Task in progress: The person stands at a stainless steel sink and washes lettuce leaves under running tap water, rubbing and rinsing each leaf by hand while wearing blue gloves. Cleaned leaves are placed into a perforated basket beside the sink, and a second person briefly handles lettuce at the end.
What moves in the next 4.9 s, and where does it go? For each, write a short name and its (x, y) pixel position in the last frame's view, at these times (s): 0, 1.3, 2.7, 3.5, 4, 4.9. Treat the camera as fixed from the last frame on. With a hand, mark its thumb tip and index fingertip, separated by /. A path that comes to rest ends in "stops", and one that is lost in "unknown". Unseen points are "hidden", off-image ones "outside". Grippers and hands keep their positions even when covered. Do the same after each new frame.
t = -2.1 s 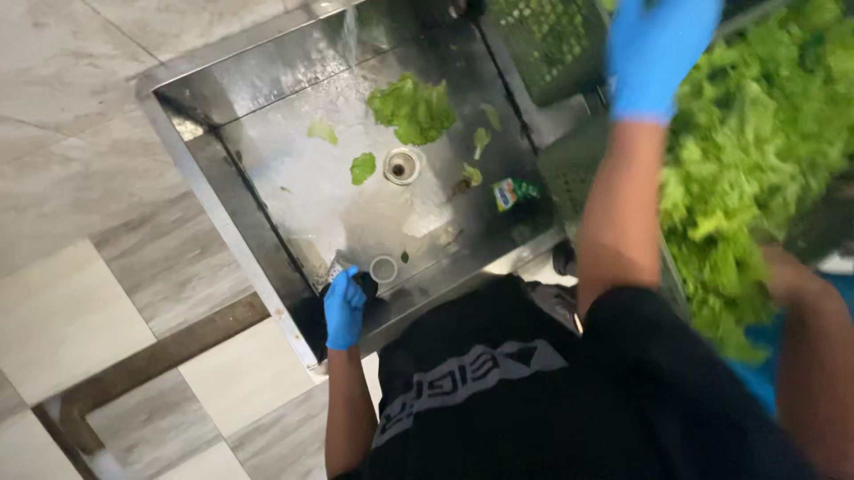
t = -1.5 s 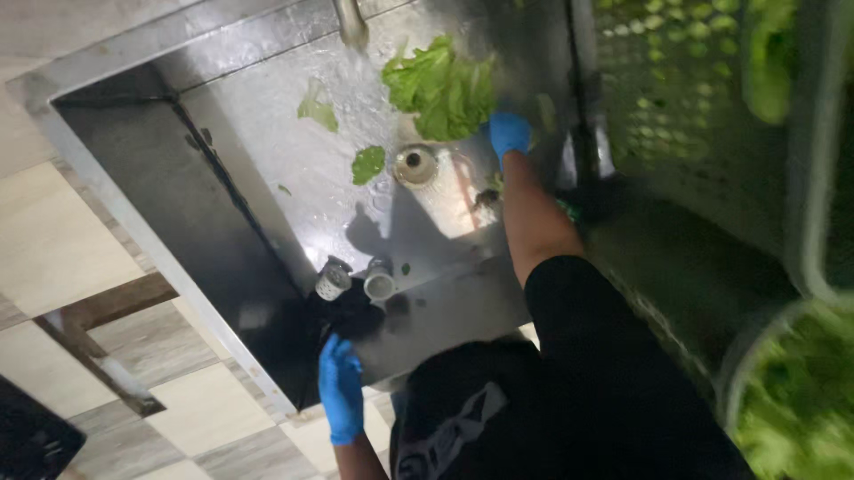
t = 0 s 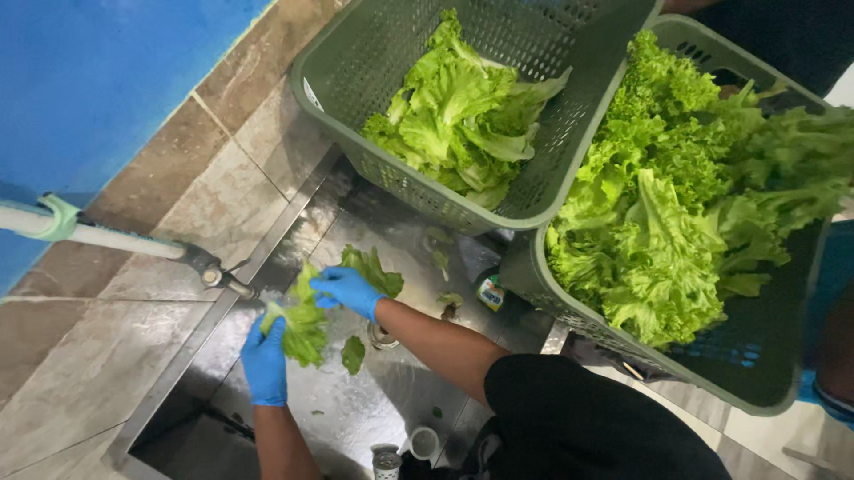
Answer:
green lettuce leaf: (302, 320) (302, 300) (288, 297) (283, 279) (278, 284) (271, 269)
left hand: (280, 323)/(275, 310) (260, 288)/(261, 273) (259, 290)/(258, 271) (246, 283)/(248, 267) (263, 291)/(256, 275) (283, 279)/(254, 251)
right hand: (306, 281)/(309, 284) (303, 296)/(293, 284) (280, 292)/(270, 284) (270, 323)/(257, 277) (308, 263)/(289, 266) (273, 246)/(231, 245)

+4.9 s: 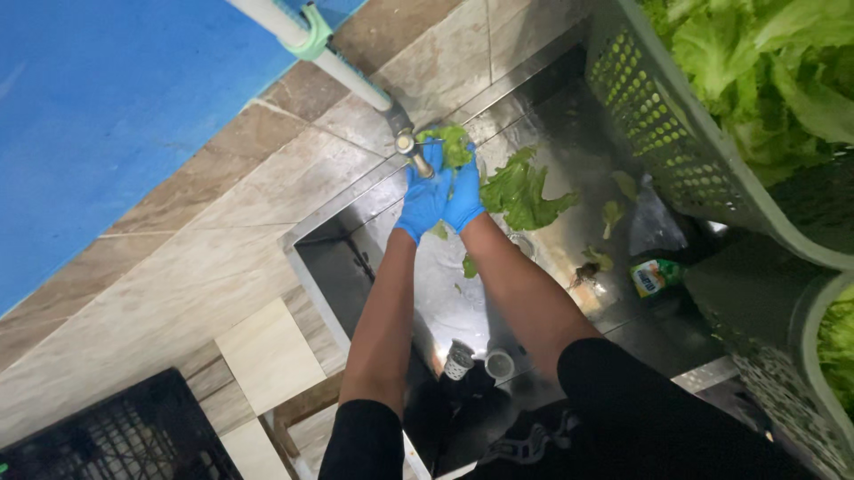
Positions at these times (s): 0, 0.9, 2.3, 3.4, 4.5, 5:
green lettuce leaf: (450, 144) (443, 170) (491, 307) hidden hidden hidden
green lettuce leaf: (522, 193) (522, 193) (522, 193) (522, 193) (484, 230) (449, 189)
left hand: (463, 163)/(449, 122) (465, 197)/(446, 159) (470, 293)/(471, 284) (436, 334)/(442, 324) (467, 250)/(480, 234) (435, 188)/(440, 178)
right hand: (470, 125)/(432, 108) (462, 148)/(424, 139) (534, 322)/(523, 300) (804, 227)/(814, 222) (495, 262)/(490, 255) (481, 197)/(454, 200)

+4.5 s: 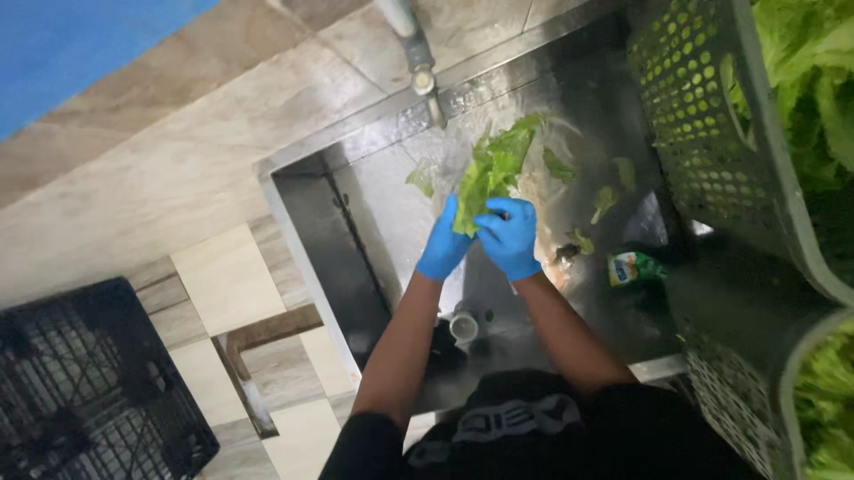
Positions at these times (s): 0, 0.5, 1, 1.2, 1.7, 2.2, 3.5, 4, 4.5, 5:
green lettuce leaf: (475, 189) (447, 138) (453, 128) (444, 131) (415, 136) (434, 133) (456, 142) (437, 157) (438, 143) (440, 138)
left hand: (455, 208)/(472, 193) (434, 135)/(441, 124) (444, 122)/(452, 116) (439, 128)/(436, 117) (412, 128)/(407, 107) (418, 131)/(418, 113) (412, 126)/(442, 120) (431, 165)/(437, 151) (429, 150)/(436, 141) (427, 145)/(431, 129)
right hand: (482, 225)/(480, 218) (482, 154)/(452, 152) (461, 135)/(466, 142) (458, 141)/(460, 146) (453, 145)/(444, 151) (498, 110)/(447, 101) (526, 136)/(491, 121) (447, 133)/(448, 116) (442, 125)/(483, 81) (478, 94)/(471, 80)

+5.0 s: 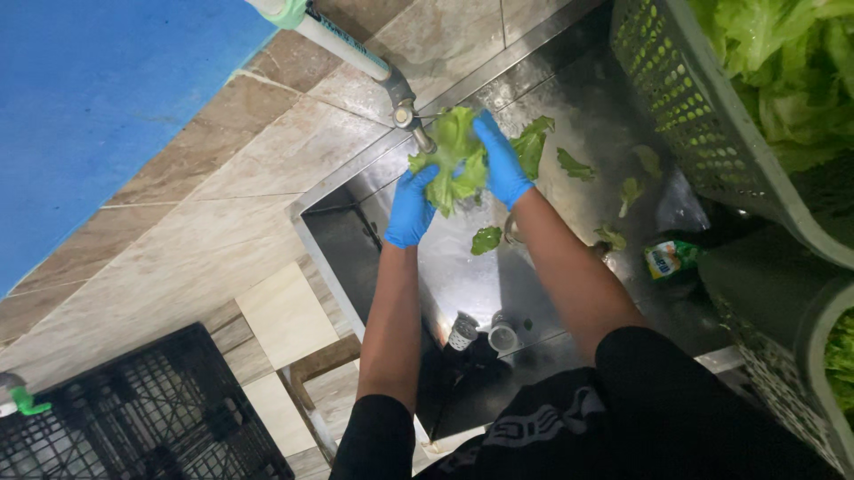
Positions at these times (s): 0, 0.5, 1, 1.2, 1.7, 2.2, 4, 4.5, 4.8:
green lettuce leaf: (451, 157) (449, 152) (441, 146) (449, 149) (490, 125) (483, 150) hidden hidden hidden
left hand: (436, 167)/(438, 151) (418, 140)/(439, 132) (396, 186)/(431, 169) (434, 213)/(461, 195) (487, 147)/(464, 99) (470, 147)/(475, 126) (446, 336)/(460, 358) (460, 372)/(469, 384) (473, 404)/(488, 423)
right hand: (474, 113)/(468, 100) (455, 199)/(447, 169) (463, 129)/(464, 125) (462, 130)/(463, 124) (503, 112)/(501, 105) (490, 109)/(483, 103) outside (551, 189)/(549, 192) (534, 138)/(542, 142)

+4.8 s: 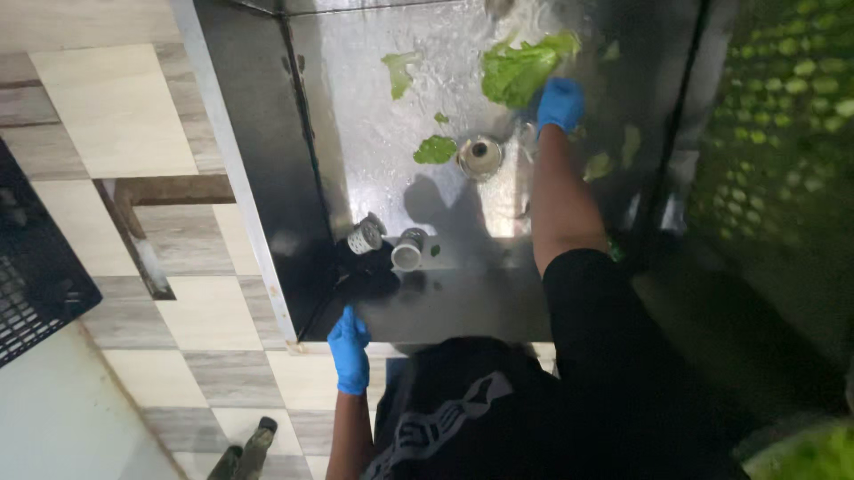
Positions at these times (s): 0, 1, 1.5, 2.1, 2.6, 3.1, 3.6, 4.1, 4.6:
green lettuce leaf: (520, 69) (503, 145) (469, 117) (473, 7) (480, 39) (443, 37) (428, 44) (381, 50) (406, 39)
left hand: (349, 310)/(358, 332) (460, 165)/(478, 147) (418, 141)/(425, 112) (403, 30)/(415, 17) (475, 28)/(476, 7) (437, 15)/(439, 11) (402, 27)/(412, 19) (357, 14)/outside (398, 39)/outside
right hand: (550, 54)/(555, 64) (537, 183)/(532, 165) (548, 118)/(523, 102) (485, 37)/(492, 11) (515, 93)/(519, 72) (473, 17)/outside (489, 14)/outside (438, 62)/(414, 13) (460, 15)/outside

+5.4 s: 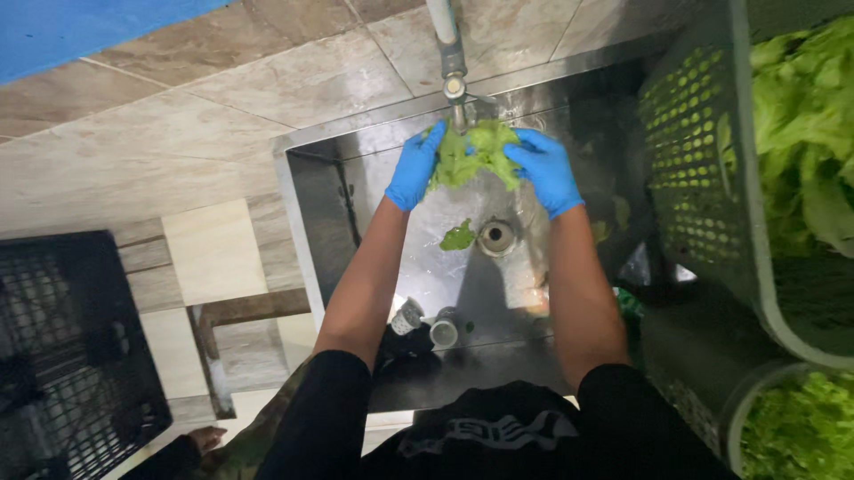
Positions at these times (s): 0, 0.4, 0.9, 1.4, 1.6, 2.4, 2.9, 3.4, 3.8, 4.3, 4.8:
green lettuce leaf: (472, 152) (504, 148) (495, 128) (474, 182) (457, 203) (495, 290) outside hidden hidden hidden hidden
bunch of lettuce leaves: hidden hidden hidden hidden hidden hidden hidden hidden outside (851, 460) outside
left hand: (446, 121)/(457, 119) (483, 127)/(492, 122) (469, 100)/(475, 96) (478, 186)/(473, 147) (459, 222)/(438, 174) (413, 296)/(414, 274) (423, 287)/(429, 276) (581, 304)/(588, 301) (479, 346)/(495, 341) (385, 360)/(395, 348) (413, 341)/(431, 331)
right hand: (504, 146)/(503, 130) (538, 139)/(539, 123) (532, 107)/(530, 88) (501, 179)/(482, 167) (464, 208)/(466, 176) (518, 298)/(522, 259) outside outside outside (851, 456)/outside outside

